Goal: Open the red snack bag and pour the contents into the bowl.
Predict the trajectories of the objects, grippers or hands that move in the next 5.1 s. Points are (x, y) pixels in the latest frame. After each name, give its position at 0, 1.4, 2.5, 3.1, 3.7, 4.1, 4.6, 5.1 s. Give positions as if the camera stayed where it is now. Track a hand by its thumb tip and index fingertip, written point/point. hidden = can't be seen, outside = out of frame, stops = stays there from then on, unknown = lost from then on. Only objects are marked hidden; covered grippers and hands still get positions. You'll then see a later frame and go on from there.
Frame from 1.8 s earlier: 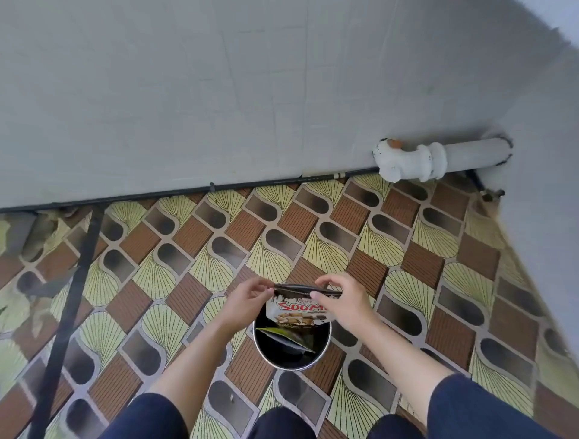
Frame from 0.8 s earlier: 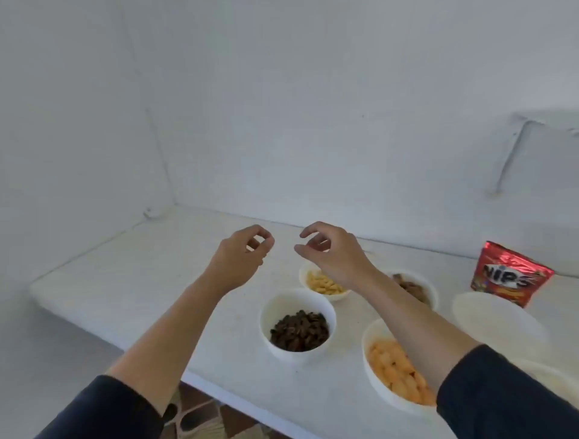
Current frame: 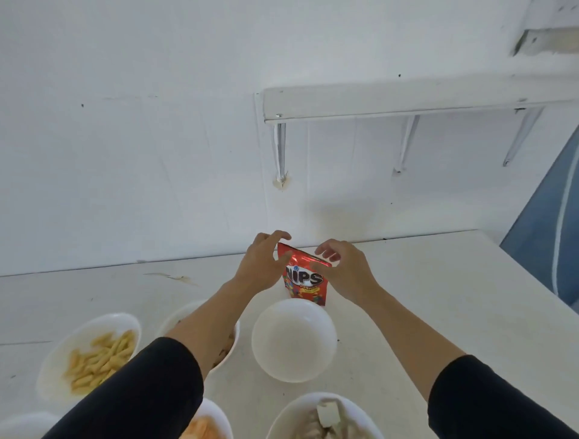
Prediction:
red Nips candy bag: (305, 276) outside outside outside outside outside outside outside
left hand: (289, 252)/(291, 240) outside outside outside outside outside outside outside
right hand: (309, 263)/(315, 256) outside outside outside outside outside outside outside

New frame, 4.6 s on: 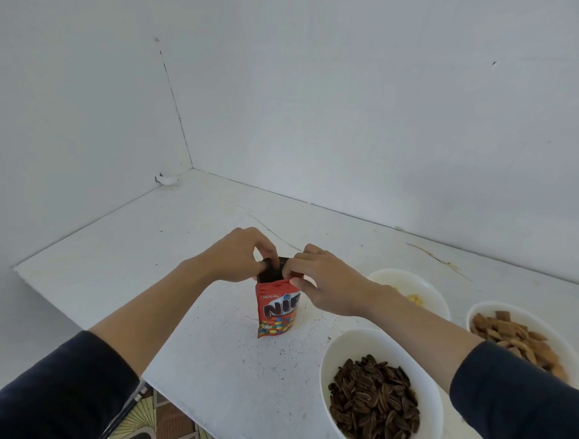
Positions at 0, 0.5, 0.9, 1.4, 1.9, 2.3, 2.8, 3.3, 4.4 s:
red Nips candy bag: (278, 304) (281, 303) (285, 304) (284, 310) (293, 305) (299, 247) (299, 235) (320, 240) outside
left hand: (267, 260)/(278, 267) (276, 268)/(285, 263) (267, 272)/(276, 276) (267, 291)/(265, 287) (276, 278)/(272, 253) (287, 275)/(278, 253) (267, 248)/(260, 237) (286, 250)/(287, 237) (560, 268)/(568, 258)
right hand: (292, 279)/(289, 282) (289, 290)/(291, 285) (299, 282)/(300, 283) (298, 294)/(303, 295) (291, 273)/(298, 275) (300, 207)/(304, 214) (325, 187)/(327, 192) (343, 197)/(346, 189) outside

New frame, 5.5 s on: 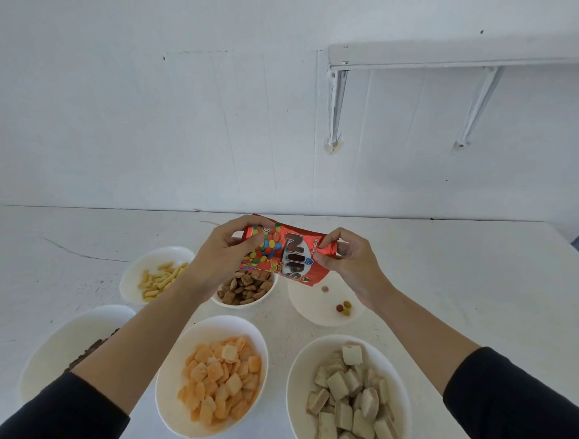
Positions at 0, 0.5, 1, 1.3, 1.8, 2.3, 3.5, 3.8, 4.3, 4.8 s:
red Nips candy bag: (288, 253) (286, 245) (284, 226) (287, 230) (282, 217) (302, 223) (306, 235) (306, 243) (311, 249) (290, 234)
left hand: (261, 230)/(271, 225) (254, 223)/(264, 215) (253, 193)/(261, 185) (260, 199)/(269, 189) (253, 182)/(263, 175) (294, 190)/(303, 180) (299, 212)/(314, 190) (308, 225)/(321, 203) (304, 220)/(323, 214) (248, 218)/(257, 208)
right hand: (313, 254)/(322, 248) (311, 245)/(321, 239) (310, 229)/(321, 225) (310, 238)/(322, 234) (307, 225)/(322, 222) (323, 237)/(338, 237) (327, 243)/(343, 242) (323, 242)/(339, 241) (303, 264)/(306, 241) (325, 238)/(326, 237)

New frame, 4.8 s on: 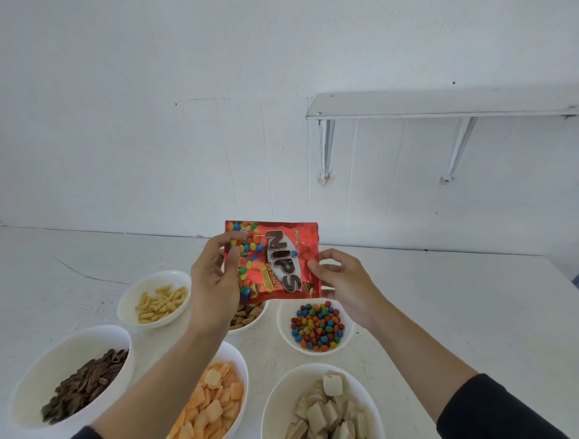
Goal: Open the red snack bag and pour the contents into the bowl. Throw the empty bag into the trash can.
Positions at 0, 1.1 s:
red Nips candy bag: (273, 261) outside
left hand: (233, 245)/(242, 236) outside
right hand: (307, 265)/(310, 265) outside

